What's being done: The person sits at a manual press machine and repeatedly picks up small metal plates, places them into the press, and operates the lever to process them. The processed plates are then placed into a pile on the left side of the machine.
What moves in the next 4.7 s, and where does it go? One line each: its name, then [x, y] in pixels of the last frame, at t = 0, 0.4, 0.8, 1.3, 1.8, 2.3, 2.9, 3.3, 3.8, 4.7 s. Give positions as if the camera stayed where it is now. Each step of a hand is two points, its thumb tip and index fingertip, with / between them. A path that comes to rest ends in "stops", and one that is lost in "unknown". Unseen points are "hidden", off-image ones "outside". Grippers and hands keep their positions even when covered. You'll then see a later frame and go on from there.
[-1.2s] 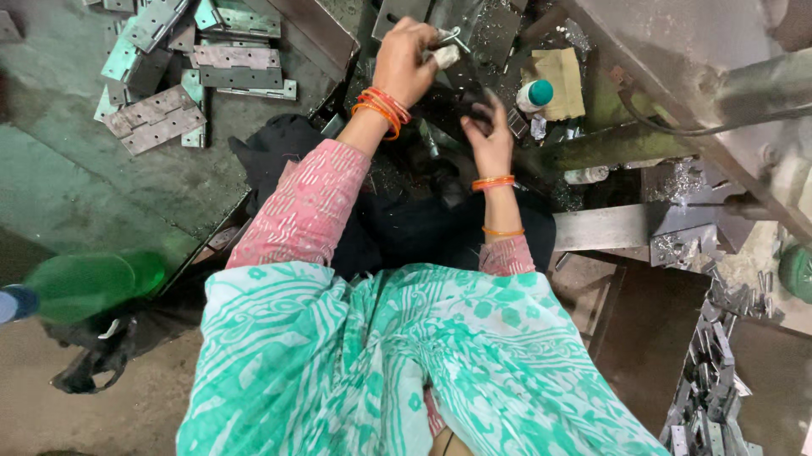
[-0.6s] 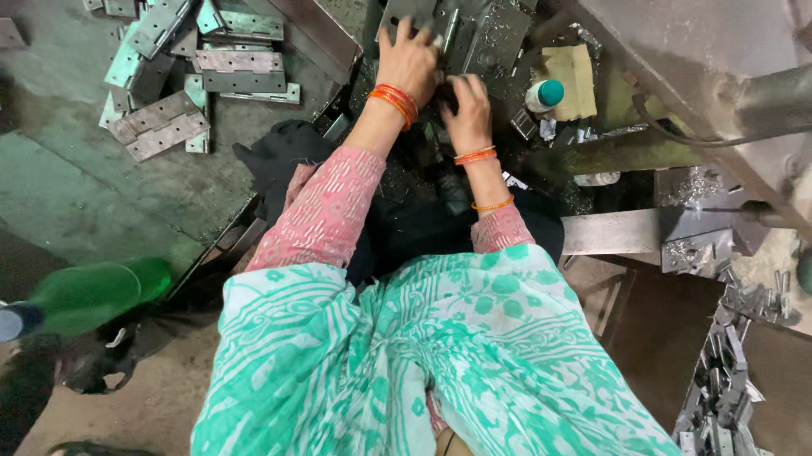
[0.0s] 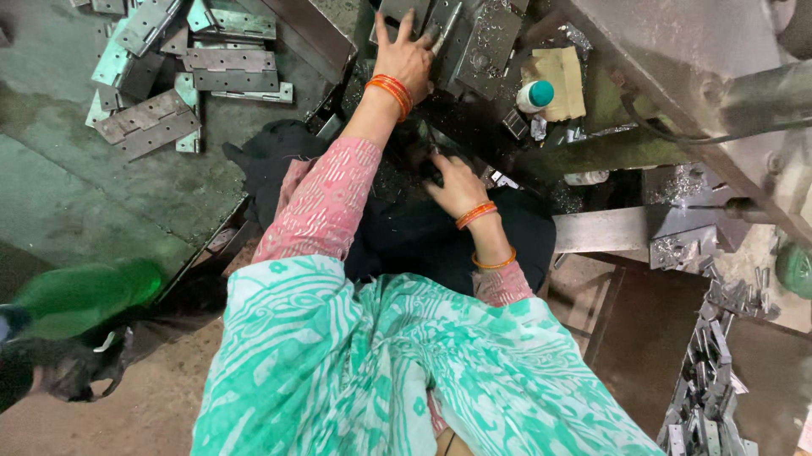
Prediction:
steel hinge plate: [443, 28] [446, 22] [446, 13] [449, 5] [453, 12] [453, 2] outside [153, 62] [140, 61] hidden
press lever with black handle: [430, 160] [420, 178] [431, 148] [429, 166] [420, 178] [432, 160] [435, 155] [433, 134] [433, 132] [417, 145]
steel hinge plate: hidden hidden hidden hidden hidden hidden hidden hidden [186, 89] outside
left hand: [431, 88]/[434, 46] [435, 81]/[431, 47] [437, 50]/[437, 24] [437, 45]/[439, 21] [444, 38]/[445, 22] [455, 24]/outside [424, 19]/outside [159, 89]/[139, 54] [202, 126]/[163, 72] [338, 33]/outside
right hand: [428, 184]/[434, 156] [412, 202]/[415, 174] [431, 174]/[437, 152] [422, 192]/[424, 163] [410, 203]/[412, 176] [428, 185]/[435, 157] [430, 169]/[436, 144] [434, 151]/[438, 131] [432, 152]/[437, 132] [409, 165]/[414, 147]

